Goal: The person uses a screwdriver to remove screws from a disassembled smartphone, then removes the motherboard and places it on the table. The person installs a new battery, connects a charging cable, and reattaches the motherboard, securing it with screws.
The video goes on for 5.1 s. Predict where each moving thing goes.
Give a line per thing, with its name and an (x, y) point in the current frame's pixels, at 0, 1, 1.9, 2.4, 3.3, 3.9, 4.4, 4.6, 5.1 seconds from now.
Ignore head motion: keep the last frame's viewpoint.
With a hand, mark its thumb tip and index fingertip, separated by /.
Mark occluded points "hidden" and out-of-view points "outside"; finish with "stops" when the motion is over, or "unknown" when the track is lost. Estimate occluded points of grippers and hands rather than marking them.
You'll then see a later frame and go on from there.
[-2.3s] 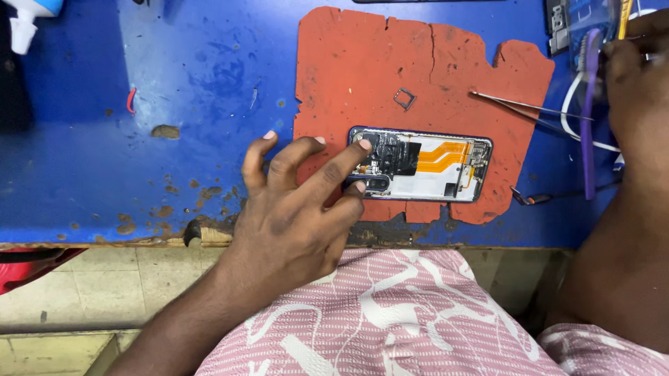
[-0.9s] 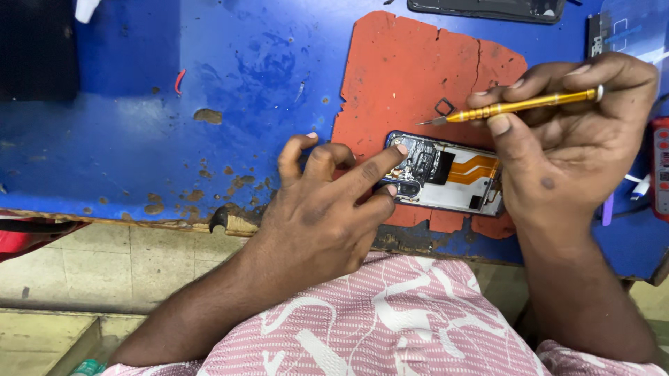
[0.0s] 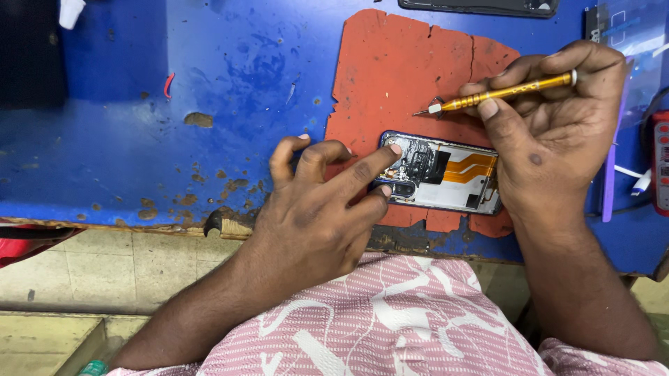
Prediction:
yellow precision screwdriver: (500, 94) (451, 180) (411, 180) hidden hidden hidden (495, 174) (520, 162) (513, 168)
left hand: (367, 217)/(371, 212) (361, 220)/(375, 203) (358, 217)/(372, 204) (358, 215)/(369, 207) (361, 215)/(372, 206) (360, 217)/(369, 209) (355, 216)/(376, 199) (357, 215)/(378, 195) (367, 215)/(392, 188)
right hand: (487, 92)/(545, 73) (439, 187)/(479, 167) (412, 197)/(435, 186) (406, 205)/(420, 183) (402, 200)/(408, 185) (403, 191)/(426, 166) (470, 174)/(516, 142) (489, 162)/(542, 145) (488, 164)/(557, 156)

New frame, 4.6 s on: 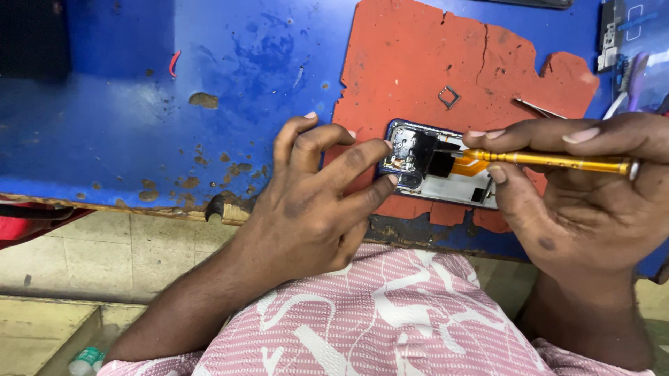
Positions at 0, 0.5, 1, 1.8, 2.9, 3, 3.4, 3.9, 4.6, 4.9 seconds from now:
yellow precision screwdriver: (538, 160) (529, 165) (525, 173) (518, 183) (453, 190) (453, 189) (432, 191) (420, 186) (402, 179) (400, 180)
left hand: (363, 209)/(385, 189) (373, 209)/(400, 182) (364, 205)/(397, 185) (345, 194)/(367, 186) (366, 214)/(380, 210) (366, 214)/(377, 212) (369, 212)/(379, 206) (368, 215)/(380, 206) (370, 216)/(395, 209) (368, 222)/(378, 211)
right hand: (505, 159)/(564, 143) (503, 161)/(578, 154) (501, 166)/(576, 158) (489, 178)/(548, 159) (434, 193)/(471, 181) (436, 190)/(471, 179) (416, 196)/(441, 193) (410, 211)/(420, 195) (402, 205)/(403, 180) (399, 208)/(403, 192)

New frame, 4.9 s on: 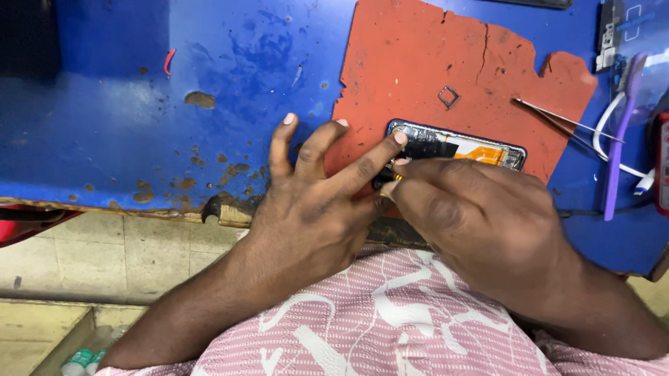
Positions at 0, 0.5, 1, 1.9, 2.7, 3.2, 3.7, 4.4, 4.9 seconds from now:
yellow precision screwdriver: (398, 179) (469, 213) (454, 229) (452, 226) (447, 226) (449, 231) (447, 230) outside outside
left hand: (366, 221)/(376, 209) (361, 210)/(401, 186) (357, 215)/(399, 185) (380, 178)/(395, 141) (381, 180)/(399, 152) (380, 180)/(393, 140) (379, 182)/(391, 140) (378, 187)/(411, 153) (385, 192)/(413, 156)
right hand: (397, 206)/(402, 190) (455, 174)/(441, 154) (433, 201)/(422, 165) (411, 195)/(426, 172) (409, 194)/(425, 172) (411, 195)/(425, 169) (412, 191)/(422, 166) (650, 83)/(640, 80) outside

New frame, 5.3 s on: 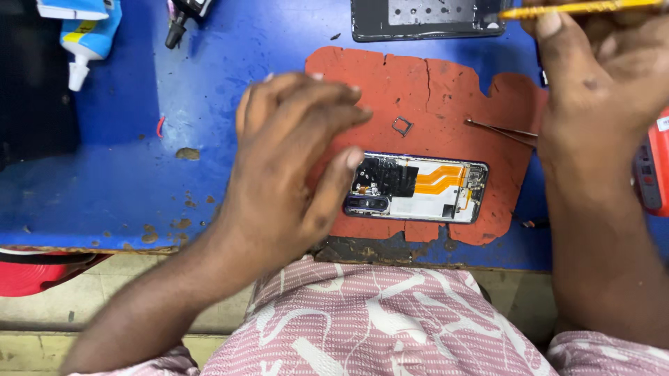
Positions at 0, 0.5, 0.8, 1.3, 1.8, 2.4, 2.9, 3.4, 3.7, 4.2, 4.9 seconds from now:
yellow precision screwdriver: (585, 7) (538, 103) (521, 109) (519, 113) (508, 125) (496, 122) (503, 125) (469, 155) (440, 164) hidden hidden
left hand: (354, 153)/(355, 121) (414, 126)/(415, 87) (411, 123)/(405, 108) (411, 123)/(400, 110) (407, 123)/(398, 112) (407, 126)/(398, 112) (410, 153)/(416, 96) (375, 162)/(384, 108) (371, 159)/(388, 99) (359, 149)/(381, 115) (382, 166)/(375, 134)
right hand: (550, 38)/(576, 21) (516, 111)/(600, 92) (504, 120)/(582, 92) (499, 127)/(575, 101) (482, 132)/(553, 114) (476, 129)/(544, 106) (485, 132)/(564, 108) (465, 162)/(496, 152) (441, 172)/(458, 167) (435, 181)/(440, 179) (428, 178)/(444, 164)

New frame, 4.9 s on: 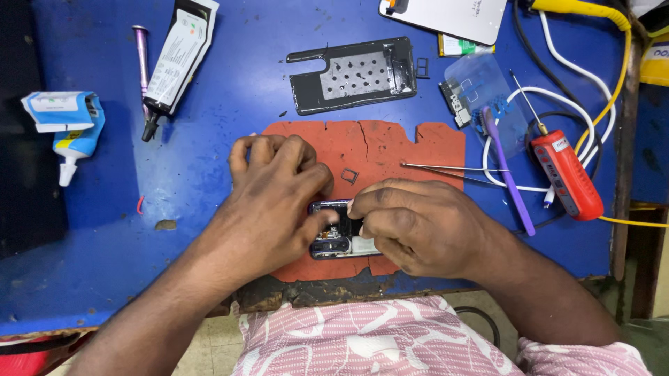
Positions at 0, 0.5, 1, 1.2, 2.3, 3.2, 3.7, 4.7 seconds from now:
yellow precision screwdriver: hidden hidden hidden hidden hidden (353, 205) (358, 207) (369, 210)
left hand: (331, 220)/(321, 194) (328, 217)/(325, 197) (325, 216)/(322, 199) (331, 217)/(329, 194) (327, 216)/(322, 191) (320, 216)/(319, 189) (324, 216)/(319, 191) (316, 192)/(316, 181)
right hand: (368, 226)/(368, 217) (365, 233)/(351, 221) (367, 229)/(356, 220) (367, 231)/(356, 215) (349, 224)/(354, 207) (349, 219)/(353, 200) (364, 216)/(349, 202) (362, 217)/(362, 199)

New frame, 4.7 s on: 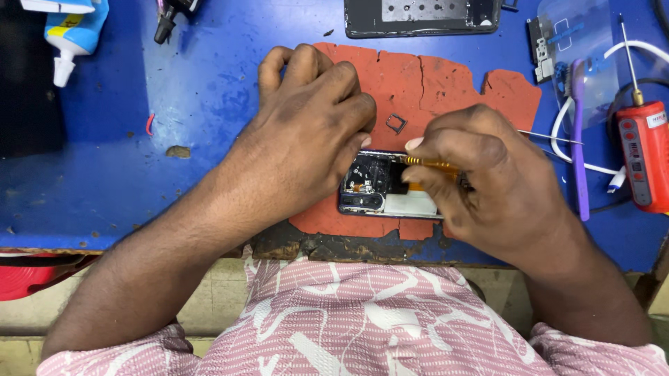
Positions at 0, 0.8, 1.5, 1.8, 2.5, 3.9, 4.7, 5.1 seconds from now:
yellow precision screwdriver: (431, 164) (499, 139) (472, 175) (473, 173) (463, 175) (502, 173) (384, 192) (365, 188)
left hand: (363, 135)/(366, 121) (358, 120)/(358, 114) (351, 135)/(370, 116) (341, 126)/(353, 109) (358, 207)/(362, 152) (378, 170)/(386, 150) (349, 207)/(340, 152) (353, 209)/(344, 151)
right hand: (415, 172)/(430, 148) (469, 140)/(541, 113) (440, 181)/(437, 157) (432, 173)/(435, 139) (420, 181)/(423, 142) (469, 163)/(468, 145) (391, 200)/(408, 183) (374, 201)/(384, 186)

